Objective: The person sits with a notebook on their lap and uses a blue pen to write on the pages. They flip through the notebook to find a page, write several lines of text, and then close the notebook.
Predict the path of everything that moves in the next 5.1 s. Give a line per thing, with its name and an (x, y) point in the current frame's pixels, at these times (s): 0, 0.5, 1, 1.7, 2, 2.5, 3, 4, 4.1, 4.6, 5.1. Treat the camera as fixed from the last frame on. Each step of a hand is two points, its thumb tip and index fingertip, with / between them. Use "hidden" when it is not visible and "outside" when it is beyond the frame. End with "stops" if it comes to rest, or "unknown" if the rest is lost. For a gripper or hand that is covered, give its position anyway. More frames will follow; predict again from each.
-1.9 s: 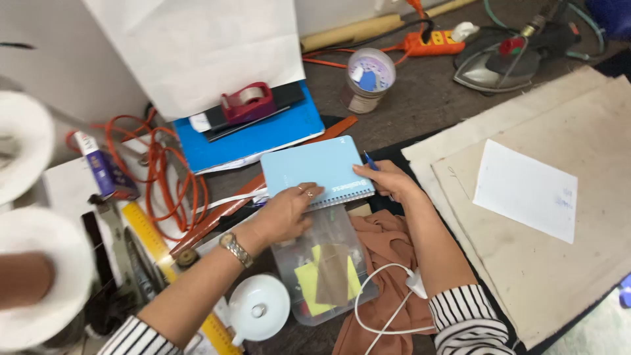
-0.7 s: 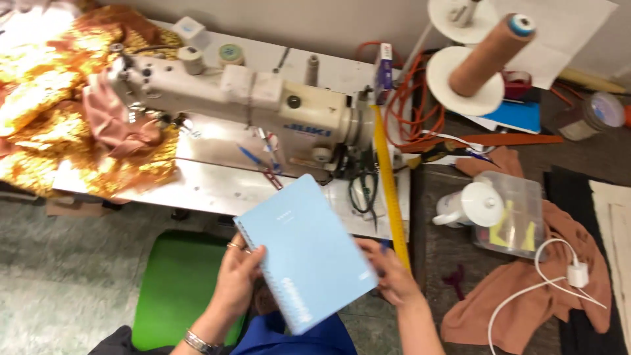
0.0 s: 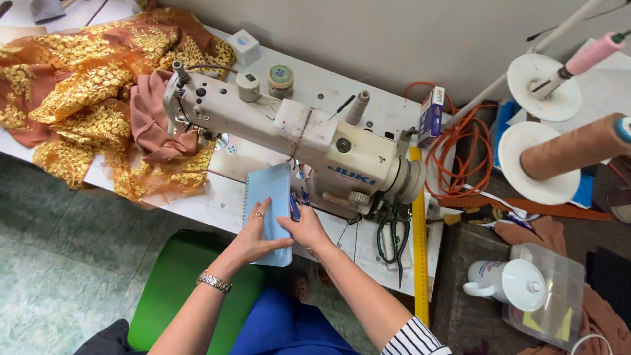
light blue spiral notebook: (268, 212) (265, 212) (268, 207) (255, 209) (246, 207) (232, 213) (219, 215) (229, 213) stops
blue and silver ballpoint pen: (295, 208) (301, 212) (297, 200) (297, 205) (290, 206) (294, 190) (284, 217) (282, 255) stops
left hand: (296, 243)/(269, 197) (294, 240)/(270, 196) (275, 177)/(265, 151) (255, 188)/(263, 162) (240, 260)/(257, 216) (222, 254)/(228, 236) (213, 254)/(214, 227) (223, 253)/(225, 223) stops
right hand: (272, 218)/(279, 220) (276, 212)/(286, 223) (277, 206)/(280, 205) (281, 203)/(283, 203) (278, 207)/(274, 200) (287, 193)/(289, 183) (274, 213)/(275, 217) (261, 251)/(266, 239) stops

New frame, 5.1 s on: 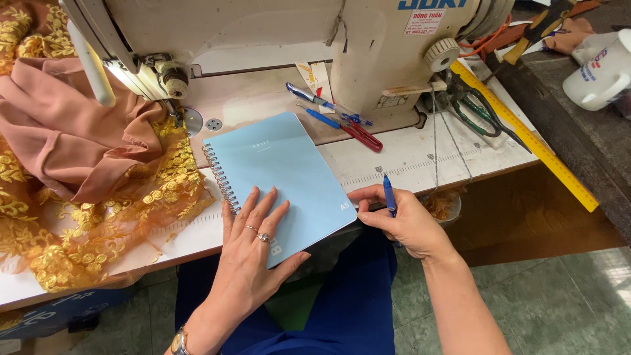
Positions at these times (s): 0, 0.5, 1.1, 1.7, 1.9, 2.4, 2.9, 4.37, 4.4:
light blue spiral notebook: (281, 187) (279, 185) (214, 205) (223, 201) (226, 201) (246, 206) (255, 207) (273, 221) (273, 222)
blue and silver ballpoint pen: (389, 197) (373, 196) (236, 291) (381, 224) (368, 235) (373, 236) (386, 231) (460, 215) (462, 213)
left hand: (307, 254)/(286, 205) (302, 266)/(277, 199) (111, 291)/(127, 185) (201, 253)/(195, 223) (204, 254)/(198, 255) (230, 269)/(231, 252) (153, 303)/(131, 204) (290, 324)/(283, 244) (299, 327)/(297, 247)
right hand: (357, 214)/(348, 200) (338, 203)/(338, 187) (245, 292)/(198, 268) (351, 220)/(347, 226) (338, 237)/(332, 234) (344, 233)/(335, 220) (357, 231)/(350, 222) (466, 200)/(459, 174) (467, 199)/(467, 167)

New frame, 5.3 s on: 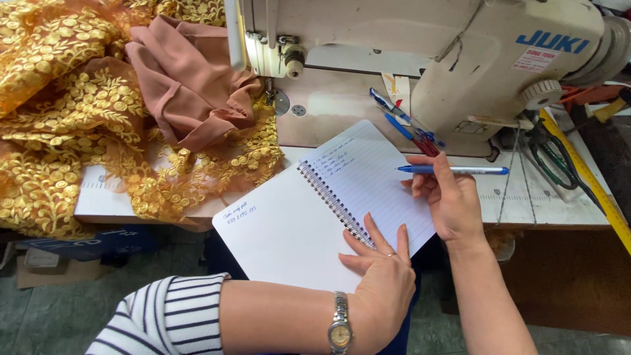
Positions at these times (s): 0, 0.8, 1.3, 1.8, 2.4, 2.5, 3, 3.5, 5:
light blue spiral notebook: (335, 212) (344, 218) (340, 212) (336, 194) stops
blue and silver ballpoint pen: (454, 170) (393, 137) (355, 113) (376, 105) (370, 106) (369, 105) (366, 115) (349, 128) (349, 127)
left hand: (382, 263)/(404, 226) (334, 206)/(333, 179) (306, 183)/(301, 180) (301, 160)/(305, 162) (296, 159)/(302, 156) (296, 158)/(302, 156) (295, 159)/(300, 157) stops
right hand: (442, 155)/(408, 161) (366, 144)/(367, 139) (333, 123)/(333, 123) (351, 109)/(352, 106) (346, 106)/(346, 107) (346, 106)/(345, 106) (340, 122)/(338, 122) (323, 141)/(320, 139) (323, 144)/(321, 143)

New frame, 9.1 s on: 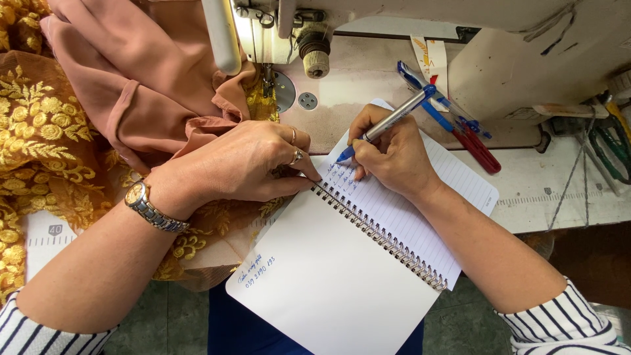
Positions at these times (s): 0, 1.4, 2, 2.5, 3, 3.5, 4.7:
blue and silver ballpoint pen: (385, 124) (391, 120) (390, 119) (393, 117) (390, 117) (392, 116) (394, 115)
right hand: (352, 147)/(351, 148) (356, 140)/(353, 139) (357, 138)/(353, 139) (358, 137)/(356, 139) (358, 140)/(353, 139) (360, 136)/(357, 136) (359, 135)/(358, 136)

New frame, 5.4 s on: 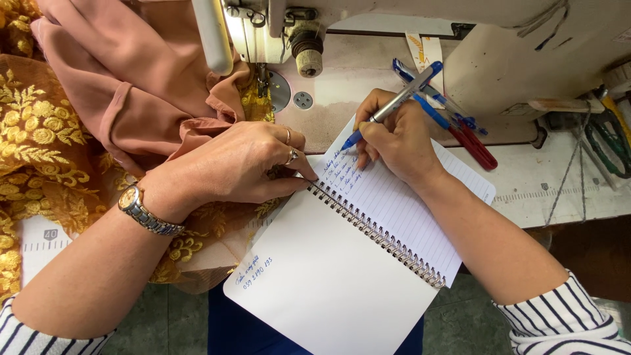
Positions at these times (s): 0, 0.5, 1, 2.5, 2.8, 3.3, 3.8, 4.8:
blue and silver ballpoint pen: (391, 106) (393, 106) (393, 107) (395, 102) (395, 104) (398, 98) stops
right hand: (360, 128)/(358, 133) (361, 129)/(358, 130) (360, 129)/(358, 131) (363, 124)/(361, 126) (361, 125)/(359, 128) (365, 121)/(364, 123) (365, 120)/(364, 122) (369, 117)/(367, 120)

